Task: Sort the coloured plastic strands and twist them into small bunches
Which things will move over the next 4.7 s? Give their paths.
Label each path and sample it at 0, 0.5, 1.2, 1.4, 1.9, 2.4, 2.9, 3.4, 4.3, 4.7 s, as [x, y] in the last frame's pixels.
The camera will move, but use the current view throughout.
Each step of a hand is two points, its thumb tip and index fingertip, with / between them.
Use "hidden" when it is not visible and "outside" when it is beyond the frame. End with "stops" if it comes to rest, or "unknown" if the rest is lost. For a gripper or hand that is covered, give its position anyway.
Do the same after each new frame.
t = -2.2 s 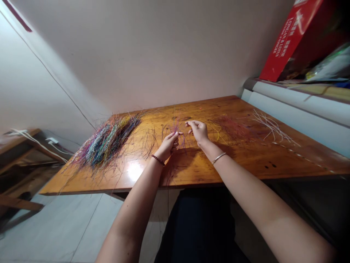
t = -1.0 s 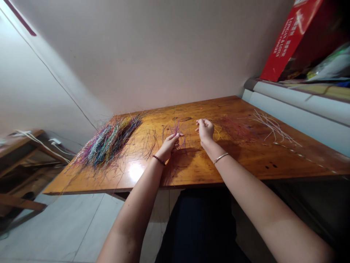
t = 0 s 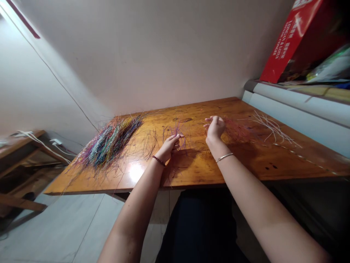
left hand: [181, 135]/[183, 137] [175, 132]/[179, 133] [176, 132]/[180, 134] [177, 133]/[181, 134] [179, 135]/[180, 136] [182, 135]/[185, 136] [183, 135]/[185, 137] [185, 138]/[186, 143] [186, 138]/[188, 142] [185, 138]/[188, 140]
right hand: [216, 116]/[210, 118] [184, 136]/[186, 139] [186, 136]/[184, 137] [185, 142]/[179, 138] [179, 130]/[178, 131] [194, 118]/[192, 123] [187, 124]/[184, 129] [186, 125]/[183, 129] [187, 125]/[184, 128] [191, 119]/[185, 121]

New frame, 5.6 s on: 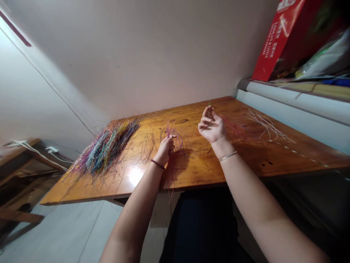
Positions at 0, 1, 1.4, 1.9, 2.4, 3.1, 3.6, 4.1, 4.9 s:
bunch of pink-purple plastic strands: [169, 139] [170, 139] [173, 138] [169, 137] [167, 137] [170, 138] [170, 137] [173, 136] [181, 128]
left hand: [174, 135]/[176, 137] [179, 137]/[180, 138] [181, 138]/[184, 139] [173, 134]/[177, 138] [171, 133]/[178, 134] [176, 135]/[182, 136] [177, 135]/[182, 137] [182, 138]/[180, 144] [186, 143]/[187, 138]
right hand: [210, 109]/[196, 112] [180, 126]/[177, 126] [180, 127]/[177, 127] [183, 124]/[181, 124] [182, 126]/[179, 126] [183, 124]/[179, 126] [174, 136]/[173, 133] [171, 138]/[171, 139] [183, 123]/[179, 126]

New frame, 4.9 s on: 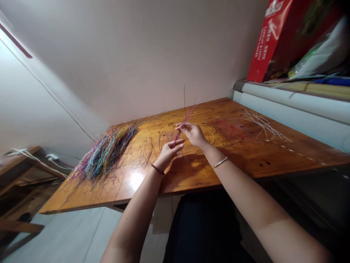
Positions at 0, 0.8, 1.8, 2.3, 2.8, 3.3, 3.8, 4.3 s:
bunch of pink-purple plastic strands: [179, 131] [195, 130] [192, 131] [191, 130] [191, 131] [191, 128] [180, 135] [189, 139]
left hand: [184, 146]/[185, 141] [181, 142]/[183, 141] [146, 146]/[142, 145] [143, 147]/[141, 147] unknown
right hand: [180, 126]/[177, 130] [193, 121]/[198, 124] [190, 124]/[194, 127] [189, 124]/[192, 127] [188, 124]/[192, 127] [189, 119]/[189, 124] [178, 128]/[178, 135] [189, 135]/[188, 138]

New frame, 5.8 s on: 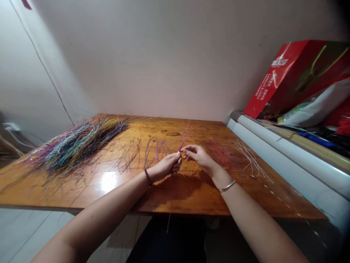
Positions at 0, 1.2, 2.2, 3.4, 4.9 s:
right hand: [184, 151]/[182, 151] [208, 134]/[204, 133] [224, 151]/[229, 152] [190, 145]/[188, 146] [190, 145]/[189, 144]

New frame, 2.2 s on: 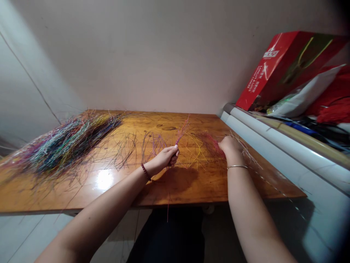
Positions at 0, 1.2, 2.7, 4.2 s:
right hand: [218, 142]/[223, 143] [187, 138]/[185, 139] [186, 138]/[186, 138] [193, 136]/[194, 138]

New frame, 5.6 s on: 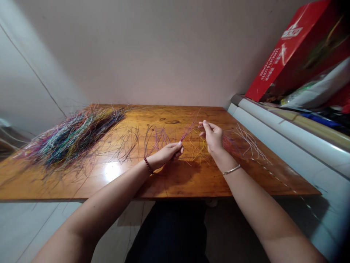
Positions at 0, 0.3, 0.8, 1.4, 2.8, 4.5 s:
bunch of pink-purple plastic strands: [181, 142] [181, 142] [180, 141] [179, 141] [180, 142] [171, 135]
left hand: [182, 142]/[181, 154] [183, 142]/[179, 154] [181, 141]/[179, 153] [182, 141]/[179, 152] [182, 141]/[179, 154] [174, 133]/[173, 144]
right hand: [205, 120]/[200, 123] [190, 129]/[188, 131] [190, 129]/[187, 131] [204, 121]/[203, 123] [203, 121]/[203, 123] [209, 120]/[209, 120]

